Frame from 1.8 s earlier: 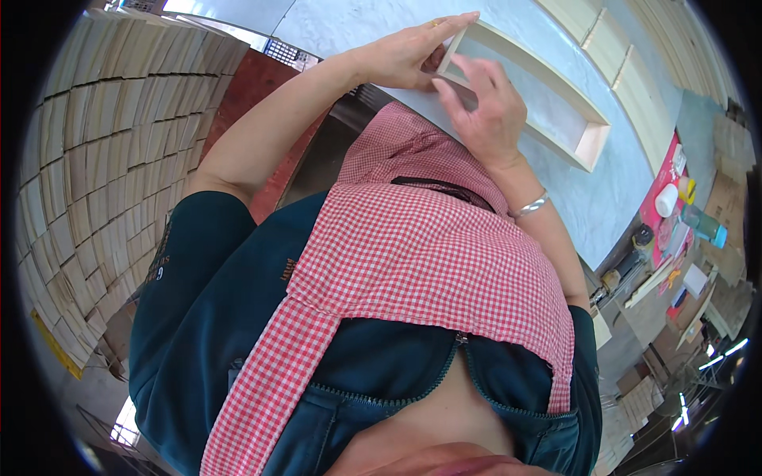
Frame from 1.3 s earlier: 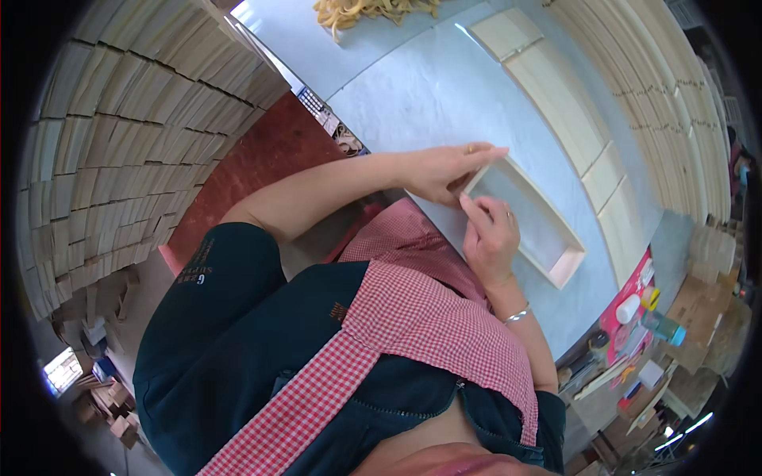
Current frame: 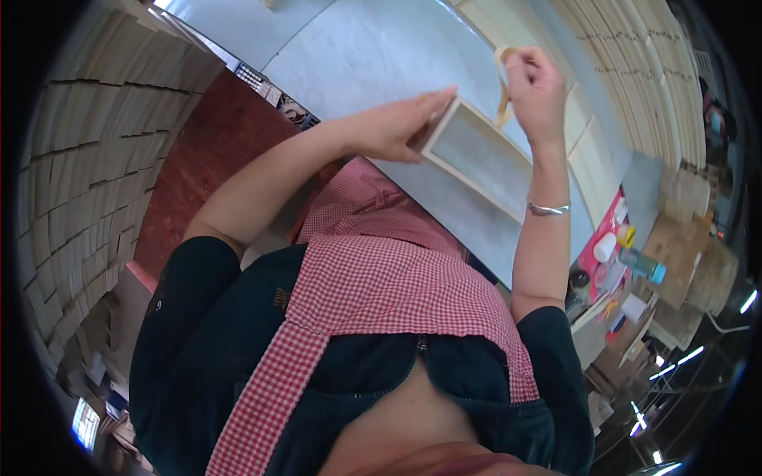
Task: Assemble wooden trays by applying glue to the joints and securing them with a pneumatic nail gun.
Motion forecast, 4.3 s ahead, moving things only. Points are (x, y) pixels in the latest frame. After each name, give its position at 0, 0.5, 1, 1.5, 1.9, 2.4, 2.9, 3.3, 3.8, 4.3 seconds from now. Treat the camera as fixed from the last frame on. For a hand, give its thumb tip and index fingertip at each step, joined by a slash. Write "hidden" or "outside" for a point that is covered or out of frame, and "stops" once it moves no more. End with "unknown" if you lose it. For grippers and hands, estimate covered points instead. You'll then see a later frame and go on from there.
rectangular wooden tray frame: (482, 155) (484, 158) (490, 160) (492, 164) (490, 163) (485, 160) (486, 166) stops
tan rubber band: (502, 86) (510, 67) (450, 94) (465, 110) (456, 150) (485, 216) hidden hidden hidden hidden
left hand: (418, 158)/(459, 91) (406, 156)/(444, 81) (412, 157)/(452, 76) (415, 159)/(453, 92) (412, 143)/(449, 89) (396, 145)/(439, 82) (401, 136)/(446, 93) (409, 136)/(413, 126) (398, 136)/(403, 140) (408, 134)/(408, 124)
right hand: (505, 67)/(504, 81) (521, 68)/(519, 76) (451, 111)/(448, 105) (437, 140)/(445, 146) (394, 184)/(409, 184) (535, 257)/(545, 241) (527, 227)/(544, 205) (528, 228)/(543, 202) (530, 231)/(544, 204) (533, 234)/(545, 219)

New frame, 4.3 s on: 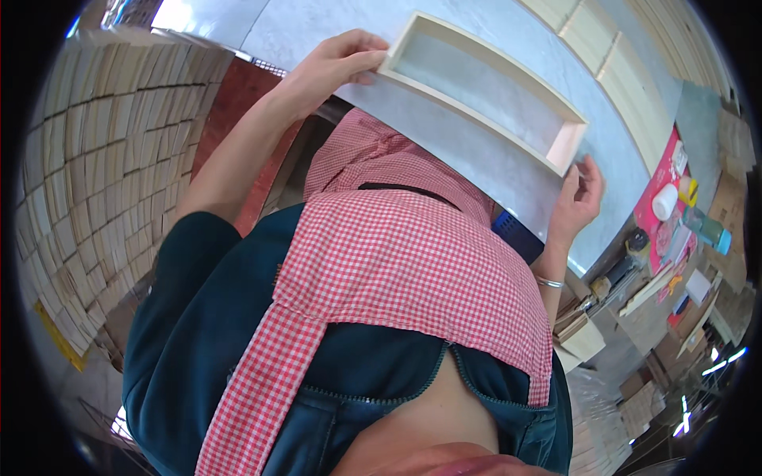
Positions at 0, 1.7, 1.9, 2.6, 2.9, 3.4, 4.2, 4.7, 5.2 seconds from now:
rectangular wooden tray frame: (486, 90) (511, 103) (507, 103) (507, 100) (507, 100) (503, 94) stops
white glue bottle with red nozzle: (666, 201) (666, 201) (666, 201) (692, 213) (668, 190) (522, 107) (506, 89) (502, 88) (514, 62)
left hand: (384, 64)/(388, 56) (400, 64)/(410, 28) (390, 70)/(401, 32) (358, 47)/(356, 65) (409, 81)/(405, 49) (414, 80)/(414, 55) stops
right hand: (571, 174)/(585, 154) (568, 179)/(576, 159) (562, 180)/(577, 157) (684, 208)/(683, 222) (667, 197)/(672, 205) (517, 119)/(563, 89) (496, 99)/(541, 69) (498, 93)/(537, 67) (506, 64)/(548, 47)

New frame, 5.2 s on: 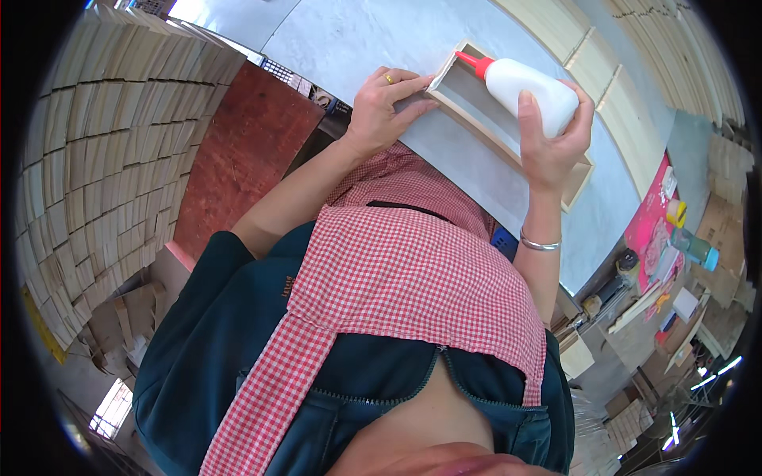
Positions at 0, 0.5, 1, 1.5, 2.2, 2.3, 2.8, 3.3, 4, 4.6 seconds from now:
white glue bottle with red nozzle: (526, 93) (547, 96) (589, 154) (616, 209) (612, 248) (607, 255) (565, 227) (506, 152) (571, 230) hidden
left hand: (429, 104)/(432, 80) (425, 103)/(431, 78) (424, 102)/(427, 78) (417, 99)/(419, 74) (418, 96)/(417, 72) (419, 96)/(419, 71) (423, 95)/(421, 71) (428, 99)/(430, 76) (425, 96)/(426, 74) (422, 95)/(421, 73)
right hand: (520, 95)/(559, 81) (539, 96)/(577, 90) (581, 149)/(613, 150) (611, 202)/(632, 207) (609, 241)/(628, 245) (603, 250)/(624, 254) (564, 223)/(585, 215) (506, 145)/(540, 132) (569, 222)/(596, 219) unknown

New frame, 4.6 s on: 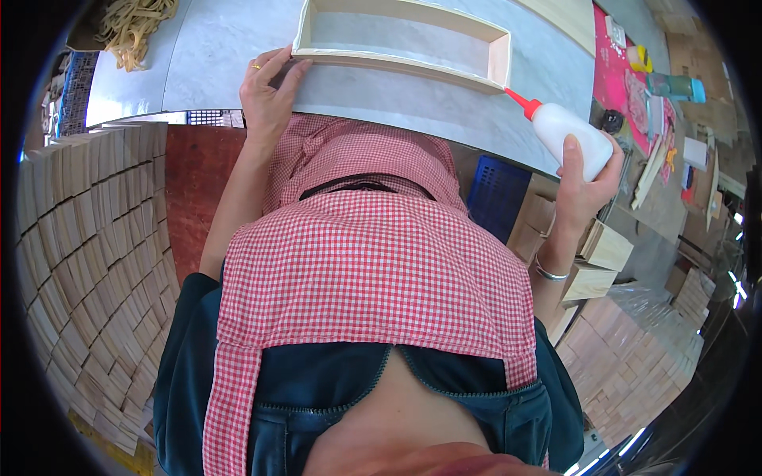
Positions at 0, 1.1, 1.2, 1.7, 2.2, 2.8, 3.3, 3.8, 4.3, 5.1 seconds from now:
rectangular wooden tray frame: (404, 38) (396, 33) (405, 30) (388, 55) (362, 49) (367, 42) (395, 47) (394, 60) (397, 57) (383, 63)
white glue bottle with red nozzle: hidden (420, 50) (492, 67) (643, 79) hidden hidden hidden (620, 79) stops
thin wooden base panel: hidden hidden hidden hidden (611, 253) (606, 249) (642, 244) (399, 28) (410, 21) (389, 31)
left hand: (307, 64)/(297, 46) (312, 67)/(305, 45) (311, 65)/(303, 45) (282, 82)/(276, 65) (262, 71)/(261, 68) (271, 64)/(268, 62) (287, 72)/(282, 57) (305, 72)/(295, 54) (307, 69)/(296, 55) (307, 61)/(294, 50)

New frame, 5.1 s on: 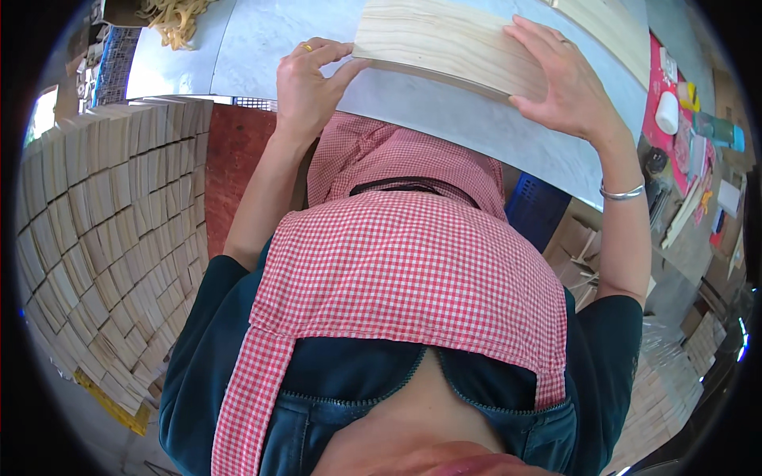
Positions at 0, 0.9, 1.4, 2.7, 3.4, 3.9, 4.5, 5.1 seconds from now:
thin wooden base panel: (452, 43) (465, 49) (474, 51) (485, 56) (464, 53) (463, 54) (491, 53) (487, 53)
left hand: (367, 63)/(353, 49) (349, 61)/(340, 48) (342, 63)/(331, 55) (514, 108)/(521, 73) (335, 23)/(329, 22) (328, 22)/(328, 23) (503, 103)/(524, 60) (517, 109)/(531, 71)
right hand: (528, 92)/(509, 30) (582, 121)/(582, 118) (557, 124)/(558, 127) (555, 69)/(560, 76) (553, 71)/(560, 73) (553, 70)/(561, 76) (555, 129)/(556, 122) (545, 128)/(549, 130)

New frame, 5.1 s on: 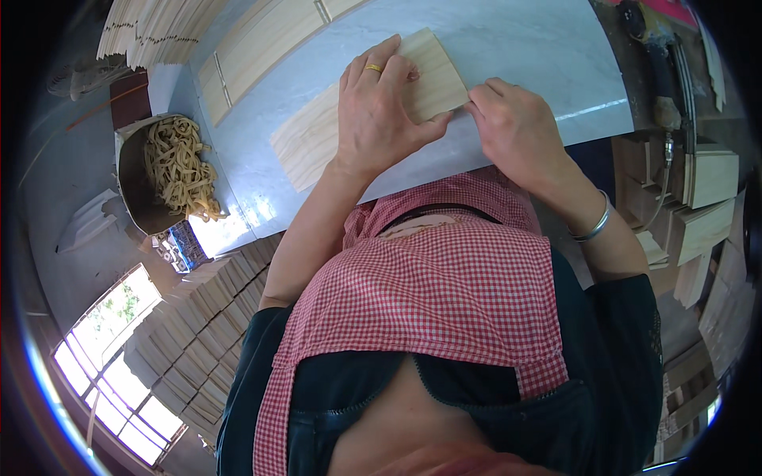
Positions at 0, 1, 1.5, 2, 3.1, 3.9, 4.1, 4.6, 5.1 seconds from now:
thin wooden base panel: (367, 105) (369, 112) (371, 116) (373, 113) (373, 119) (374, 116) (375, 120) (378, 119) (364, 122)
yellow pneumatic nail gun: (656, 62) (656, 62) (666, 47) (623, 84) (542, 124) (521, 62) (517, 53) (468, 7) (494, 15)
left hand: (441, 115)/(413, 79) (455, 105)/(423, 70) (461, 106)/(431, 70) (460, 110)/(434, 73) (459, 97)/(432, 55) (465, 99)/(439, 59) (462, 102)/(430, 58) (461, 95)/(427, 55) (402, 144)/(353, 74)
right hand: (478, 108)/(482, 109) (503, 101)/(503, 96) (660, 68)/(677, 63) (617, 119)/(632, 119) (534, 163)/(550, 157) (525, 116)/(542, 107) (522, 98)/(543, 97) (486, 51)/(514, 56) (506, 61)/(531, 66)

